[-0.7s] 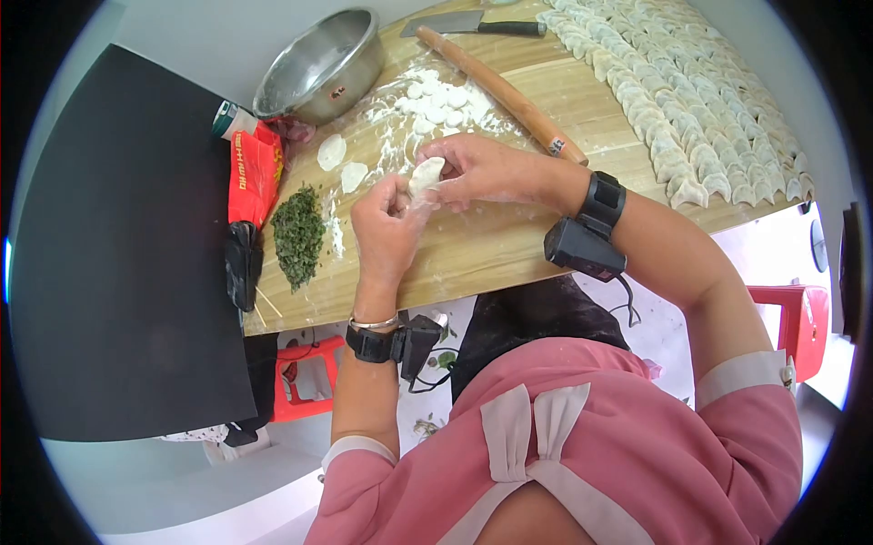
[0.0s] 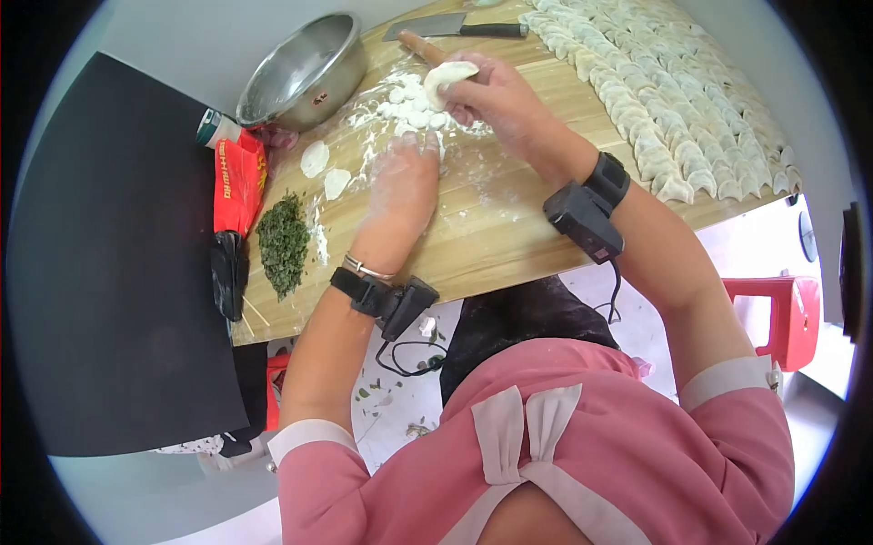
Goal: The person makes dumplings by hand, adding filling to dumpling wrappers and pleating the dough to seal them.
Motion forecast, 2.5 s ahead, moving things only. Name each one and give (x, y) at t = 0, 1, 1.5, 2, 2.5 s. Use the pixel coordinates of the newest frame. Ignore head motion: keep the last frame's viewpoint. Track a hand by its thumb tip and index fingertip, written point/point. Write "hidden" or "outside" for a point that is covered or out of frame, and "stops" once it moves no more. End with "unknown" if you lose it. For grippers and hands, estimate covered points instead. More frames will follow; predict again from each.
folded white dumpling: (442, 79) (407, 162) (405, 195) (411, 193) (410, 167)
left hand: (429, 166)/(429, 139) (387, 182)/(386, 199) (381, 182)/(392, 205) (380, 186)/(389, 204) (398, 184)/(409, 196)
right hand: (443, 89)/(438, 76) (412, 177)/(403, 175) (415, 207)/(425, 217) (407, 192)/(430, 202) (411, 167)/(410, 170)

